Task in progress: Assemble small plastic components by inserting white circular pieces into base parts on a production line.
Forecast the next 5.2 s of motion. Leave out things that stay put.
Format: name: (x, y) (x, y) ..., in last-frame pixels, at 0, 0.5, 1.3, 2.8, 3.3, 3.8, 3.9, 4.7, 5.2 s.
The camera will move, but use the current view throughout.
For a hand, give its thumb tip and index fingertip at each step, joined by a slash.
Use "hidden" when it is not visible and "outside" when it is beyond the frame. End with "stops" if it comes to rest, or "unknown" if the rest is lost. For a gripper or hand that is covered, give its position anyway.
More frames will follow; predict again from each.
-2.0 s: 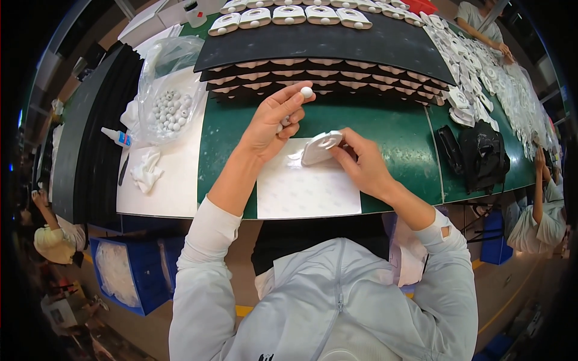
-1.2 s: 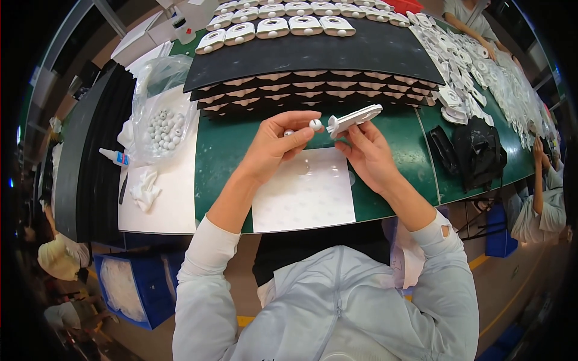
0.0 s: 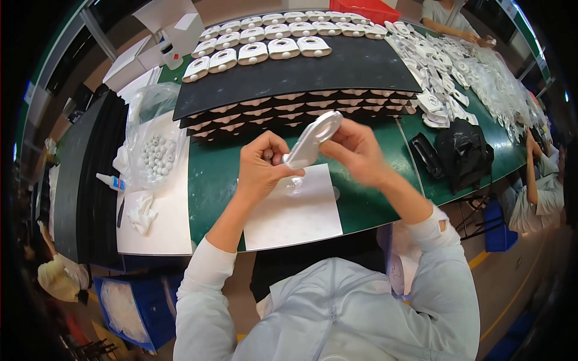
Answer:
white plastic base part: (312, 140) (343, 45) stops
white plastic base part: hidden hidden (427, 103) (298, 170) (299, 174) (329, 140) (331, 136) (319, 144) (369, 33)
handful of small white balls: (273, 157) (257, 155) (255, 149) (269, 124) (269, 125) (287, 137) (292, 144) (270, 160) (254, 160)
left hand: (301, 170)/(285, 154) (260, 135)/(264, 130) (249, 125)/(266, 127) (263, 126)/(271, 116) (262, 126)/(272, 117) (284, 144)/(284, 129) (292, 152)/(289, 133) (304, 174)/(297, 141) (266, 133)/(272, 127)
right hand: (324, 142)/(317, 129) (348, 39)/(351, 40) (425, 102)/(438, 99) (308, 175)/(304, 166) (310, 176)/(309, 169) (327, 149)/(321, 139) (333, 142)/(325, 133) (326, 148)/(319, 137) (378, 35)/(381, 28)

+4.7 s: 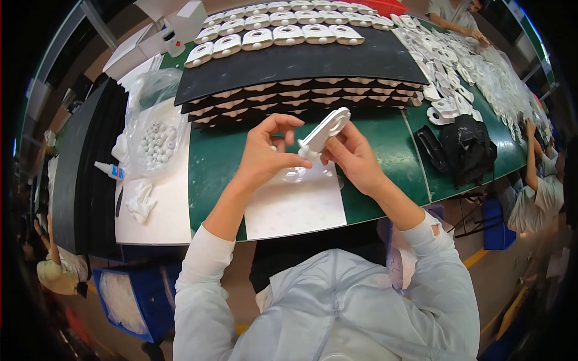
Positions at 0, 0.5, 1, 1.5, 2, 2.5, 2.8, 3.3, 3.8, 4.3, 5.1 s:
white plastic base part: (324, 133) (377, 25) (372, 38) stops
white plastic base part: hidden hidden hidden hidden (465, 97) (317, 148) (297, 164) (296, 172) (338, 130) (334, 133) (406, 27)
handful of small white balls: (275, 147) (258, 147) (252, 147) (261, 140) (265, 133) (267, 130) (266, 134) (267, 135) (298, 134) (303, 145) (244, 141)
left hand: (309, 163)/(302, 129) (271, 120)/(276, 115) (265, 137)/(263, 117) (265, 119)/(270, 118) (261, 113)/(276, 115) (270, 114)/(277, 109) (271, 117)/(277, 110) (274, 119)/(281, 108) (294, 135)/(296, 128) (303, 149)/(298, 147) (243, 109)/(253, 116)
right hand: (332, 137)/(325, 125) (387, 26)/(389, 20) (389, 31)/(391, 32) (435, 106)/(452, 102) (458, 102)/(458, 101) (335, 151)/(328, 144) (312, 166)/(309, 160) (313, 169)/(309, 161) (338, 135)/(329, 128) (336, 136)/(328, 129) (410, 28)/(412, 24)

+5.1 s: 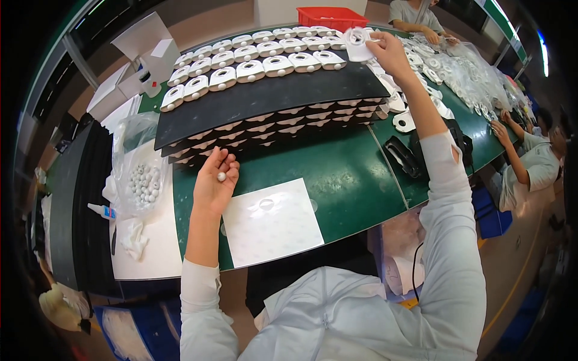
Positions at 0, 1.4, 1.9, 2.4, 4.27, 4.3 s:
white plastic base part: (359, 44) (352, 60) stops
white plastic base part: hidden (416, 110) (276, 185) (277, 190) (274, 146) (260, 140)
handful of small white balls: (221, 177) (235, 151) (240, 144) (243, 147) hidden hidden
left hand: (216, 147)/(226, 153) (229, 150)/(237, 141) (235, 148)/(242, 143) (239, 151)/(243, 142) (263, 171)/(260, 180) (255, 164)/(254, 177)
right hand: (366, 43)/(368, 38) (419, 109)/(420, 106) (291, 186)/(286, 182) (288, 190)/(286, 186) (277, 155)/(271, 144) (267, 147)/(261, 136)

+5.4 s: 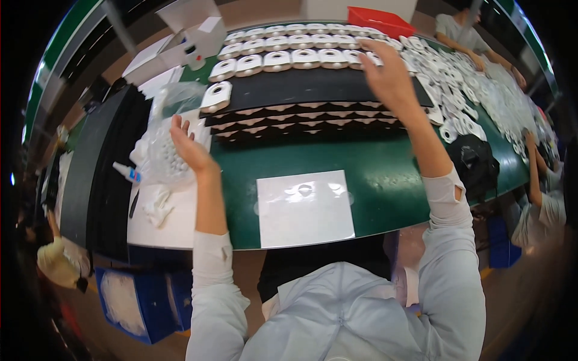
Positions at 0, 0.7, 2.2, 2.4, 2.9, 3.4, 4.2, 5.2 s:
white plastic base part: hidden hidden (445, 119) (453, 115) (477, 110) (358, 153) (315, 179) (348, 145)
handful of small white balls: hidden hidden hidden (175, 151) (185, 149) (196, 147) (276, 152) (294, 156)
left hand: (174, 127)/(181, 115) (183, 115)/(199, 101) (195, 134)/(185, 133) (198, 136)/(192, 135) (190, 118)/(187, 130) (186, 139)/(196, 133) (271, 125)/(282, 137) (312, 156)/(314, 147)
right hand: (363, 58)/(367, 44) (418, 91)/(422, 90) (443, 130)/(450, 125) (461, 116)/(465, 113) (483, 121)/(480, 118) (368, 159)/(364, 150) (325, 182)/(325, 178) (350, 151)/(342, 144)

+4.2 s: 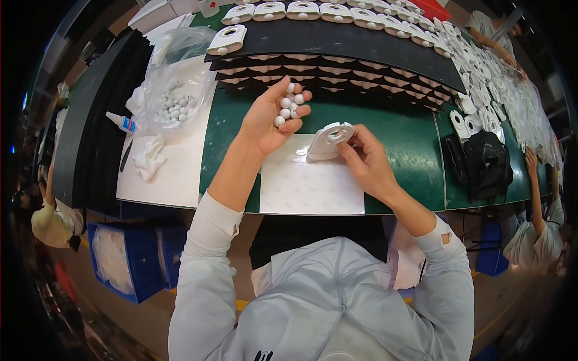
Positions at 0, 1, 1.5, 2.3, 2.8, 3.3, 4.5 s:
white plastic base part: (329, 142) (373, 110) (370, 111) (266, 35) stops
white plastic base part: hidden hidden hidden hidden hidden (459, 120) (330, 141)
handful of small white balls: (288, 106) (308, 113) (311, 116) (287, 110) (284, 111) (291, 110) (293, 112)
left hand: (286, 75)/(297, 89) (330, 115)/(332, 106) (336, 127)/(331, 115) (283, 75)/(301, 91) (287, 88)/(305, 84) (294, 85)/(305, 88) (304, 87)/(314, 81)
right hand: (339, 147)/(339, 142) (373, 117)/(364, 108) (368, 118)/(360, 108) (272, 24)/(281, 25) (371, 25)/(367, 14) (457, 134)/(465, 128) (340, 148)/(339, 142)

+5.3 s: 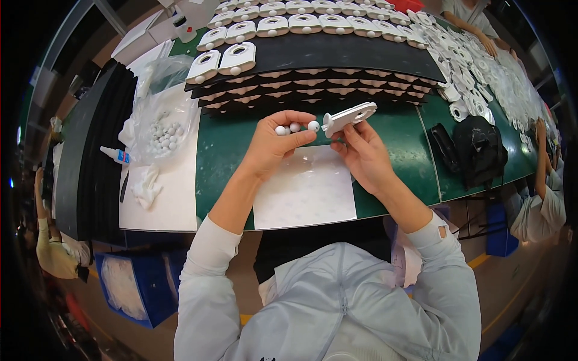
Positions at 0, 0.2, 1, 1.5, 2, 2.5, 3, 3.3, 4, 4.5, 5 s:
white plastic base part: (350, 118) (348, 120) (298, 47) (276, 49) stops
white plastic base part: hidden hidden hidden hidden hidden (469, 98) (462, 92) (447, 89) (311, 155) (306, 161) (352, 119)
handful of small white balls: (292, 129) (292, 130) (277, 130) (275, 127) (268, 126) (263, 128) (269, 127) (275, 130) (274, 130) (275, 132) (296, 130)
left hand: (315, 137)/(311, 122) (316, 140)/(310, 126) (280, 106)/(281, 118) (269, 109)/(282, 106) (267, 100)/(277, 106) (262, 101)/(277, 105) (271, 104)/(283, 100) (284, 113)/(289, 98) (287, 111)/(289, 98) (287, 111)/(293, 96) (315, 133)/(315, 121)
right hand: (350, 125)/(341, 117) (348, 126)/(339, 119) (316, 56)/(315, 36) (283, 40)/(291, 46) (477, 84)/(474, 77) (469, 103)/(478, 97) (469, 94)/(474, 88) (459, 94)/(458, 77) (324, 158)/(323, 151) (322, 161)/(320, 152) (354, 125)/(344, 116)

